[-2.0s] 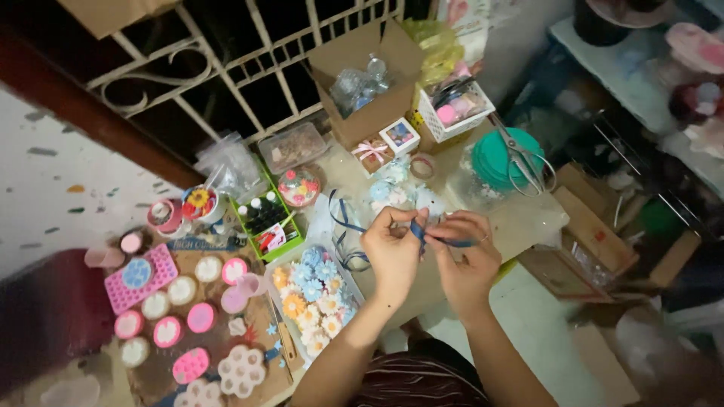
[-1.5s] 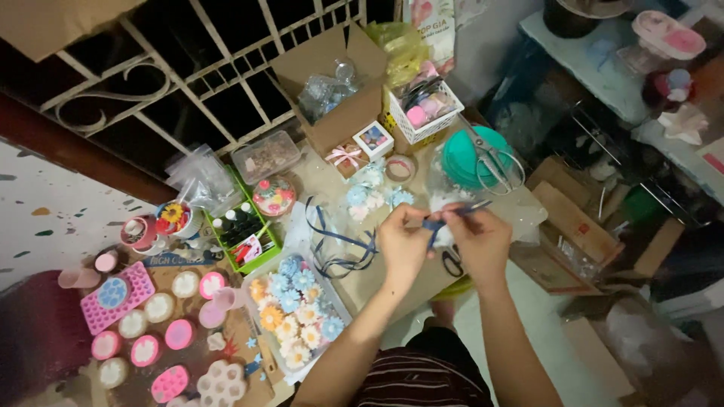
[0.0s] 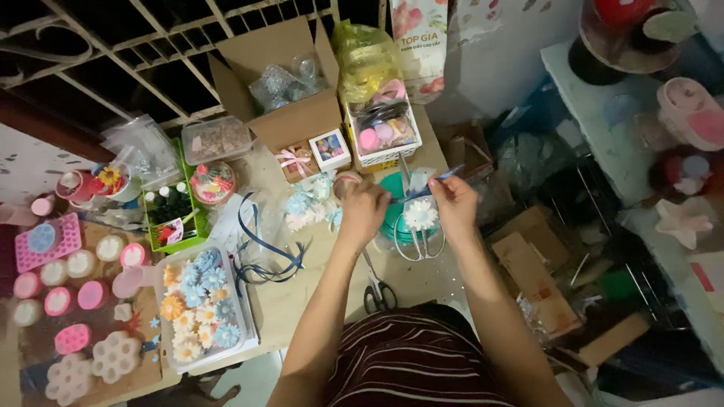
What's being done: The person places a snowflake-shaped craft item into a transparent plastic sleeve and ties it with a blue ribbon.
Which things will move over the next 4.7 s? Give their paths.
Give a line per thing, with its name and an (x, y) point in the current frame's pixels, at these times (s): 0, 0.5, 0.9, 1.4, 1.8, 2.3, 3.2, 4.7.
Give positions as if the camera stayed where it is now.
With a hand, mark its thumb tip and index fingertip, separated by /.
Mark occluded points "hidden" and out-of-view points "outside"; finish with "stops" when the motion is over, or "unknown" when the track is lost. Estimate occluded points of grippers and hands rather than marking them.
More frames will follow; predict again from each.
left hand: (388, 195)/(383, 196) (408, 184)/(405, 191) (407, 184)/(409, 200) (405, 187)/(409, 196) (406, 189)/(406, 192) (402, 186)/(405, 194) (403, 192)/(406, 196) (404, 190)/(398, 185)
right hand: (431, 182)/(431, 185) (434, 184)/(433, 182) (444, 188)/(441, 189) (457, 190)/(452, 190) (423, 188)/(422, 188) (429, 184)/(428, 190) (434, 186)/(431, 194) (414, 194)/(418, 189)

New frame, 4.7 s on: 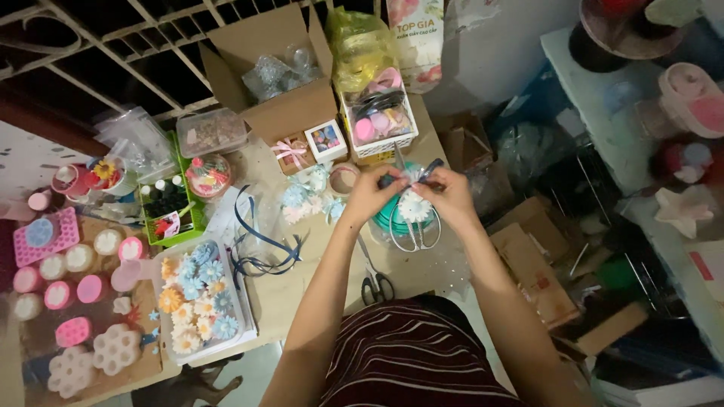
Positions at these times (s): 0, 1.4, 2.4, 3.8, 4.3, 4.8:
navy blue ribbon piece: (415, 181) (413, 179) (411, 193) stops
left hand: (404, 183)/(399, 178) (410, 183)/(409, 181) (407, 184)/(405, 182) (405, 184)/(406, 181) (394, 203)/(393, 198) (402, 190)/(400, 188)
right hand: (415, 188)/(419, 182) (431, 175)/(433, 176) (417, 194)/(416, 192) (417, 194)/(416, 189) stops

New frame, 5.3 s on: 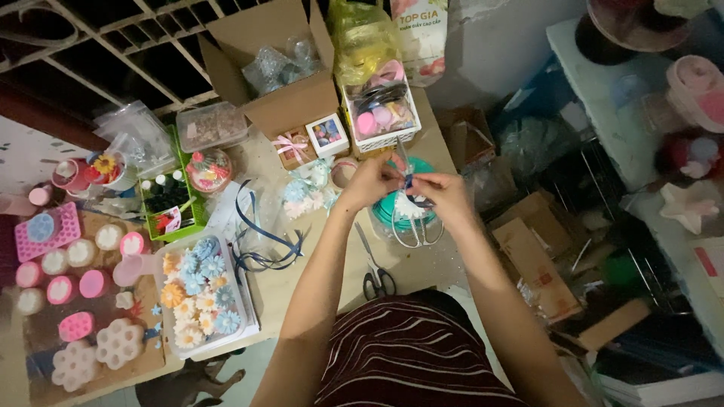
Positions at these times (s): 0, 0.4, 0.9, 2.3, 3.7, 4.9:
left hand: (401, 184)/(401, 169) (402, 182)/(402, 169) (401, 182)/(394, 164) (403, 181)/(388, 166) (393, 175)/(379, 169) (410, 182)/(388, 157)
right hand: (417, 182)/(412, 178) (411, 188)/(410, 184) (411, 187)/(412, 179) (414, 188)/(415, 181) (432, 185)/(434, 178) (420, 195)/(418, 195)

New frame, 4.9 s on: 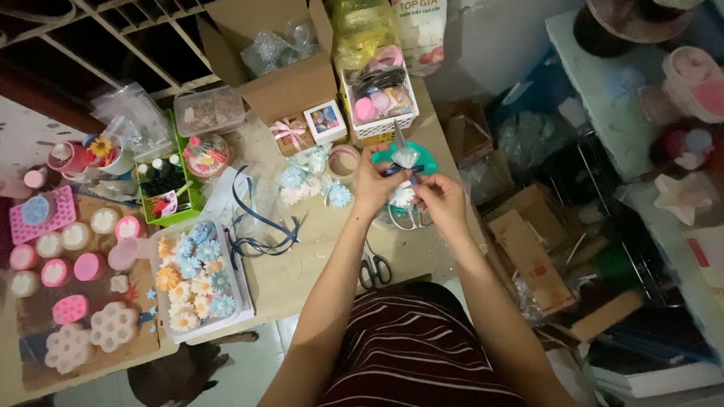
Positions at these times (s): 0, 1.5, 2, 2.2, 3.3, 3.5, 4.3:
white flower craft in clear wrap: (403, 192) (409, 193) (410, 196) (410, 196) (333, 221) (328, 180) hidden
navy blue ribbon piece: (405, 171) (411, 176) (411, 177) (412, 178) (335, 208) (333, 168) (305, 158)
left hand: (408, 174)/(386, 148) (402, 170)/(399, 172) (398, 172)/(397, 177) (394, 171)/(394, 176) (212, 305)/(224, 302) (202, 309)/(215, 304) (216, 232)/(221, 233)
right hand: (418, 186)/(416, 187) (420, 172)/(418, 175) (427, 173)/(425, 176) (431, 173)/(430, 177) (330, 213)/(336, 217) (332, 179)/(336, 188) (251, 180)/(256, 177)

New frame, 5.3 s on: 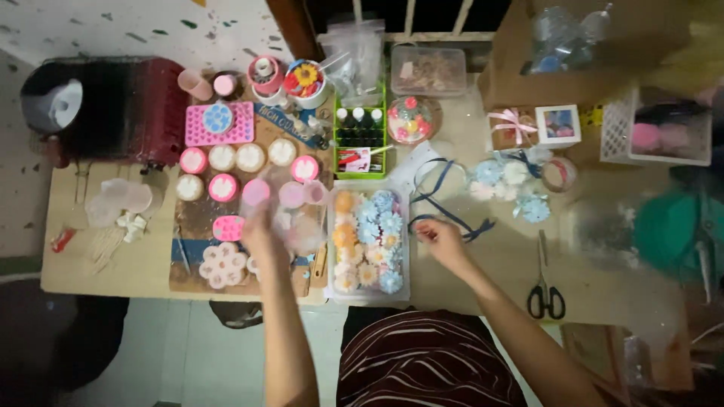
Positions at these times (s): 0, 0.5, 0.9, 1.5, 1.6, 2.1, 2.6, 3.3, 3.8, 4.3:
clear dotted plastic sleeve: (288, 217) (268, 239) (378, 217) (569, 274) (586, 277) (618, 292) (623, 293) (622, 301) (615, 288) (612, 274)
light blue snowflake-shaped flower craft: (390, 223) (387, 221) (445, 224) (586, 265) (601, 266) (622, 267) (646, 253) (645, 262) (597, 245) (618, 248)
left hand: (263, 208)/(269, 200) (253, 247)/(255, 249) (381, 212)/(383, 203) (525, 233)/(550, 233) (540, 235)/(566, 235) (567, 236)/(586, 237) (576, 240)/(581, 238) (573, 235)/(596, 224) (573, 248)/(570, 211) (584, 257)/(575, 214)
right hand: (419, 232)/(418, 226) (380, 236)/(391, 210) (437, 241)/(464, 210) (556, 284)/(603, 244) (577, 284)/(634, 248) (594, 283)/(656, 248) (624, 273)/(665, 232) (618, 275)/(686, 250) (648, 275)/(709, 256) (631, 279)/(653, 264)

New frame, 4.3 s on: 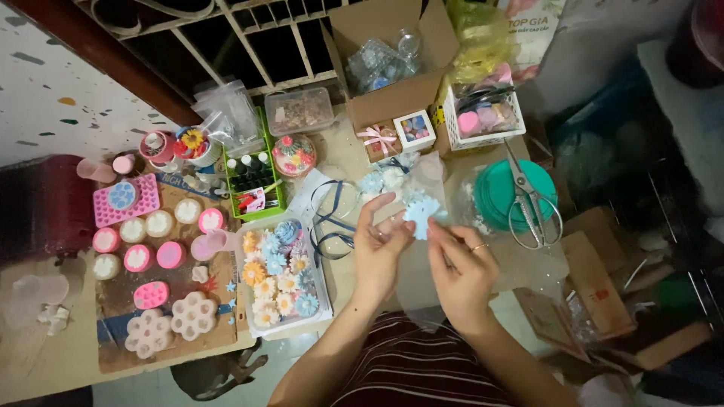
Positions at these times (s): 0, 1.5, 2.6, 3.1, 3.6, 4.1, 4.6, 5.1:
clear dotted plastic sleeve: (423, 237) (446, 227) (473, 179) (517, 173) (471, 203) (467, 188) (444, 178) (469, 244)
light blue snowflake-shaped flower craft: (422, 215) (452, 208) (458, 188) (521, 156) (472, 193) (469, 176) (445, 158) (486, 212)
left hand: (406, 230)/(391, 198) (409, 209)/(411, 195) (459, 232)/(459, 199) (428, 266)/(437, 259) (464, 202)/(468, 188) (461, 182)/(460, 178) (436, 163)/(433, 161) (471, 214)/(469, 213)
right hand: (431, 237)/(434, 220) (461, 212)/(462, 201) (466, 198)/(466, 194) (537, 159)/(535, 149) (479, 197)/(482, 186) (483, 213)/(457, 213) (462, 296)/(450, 287) (490, 260)/(450, 252)

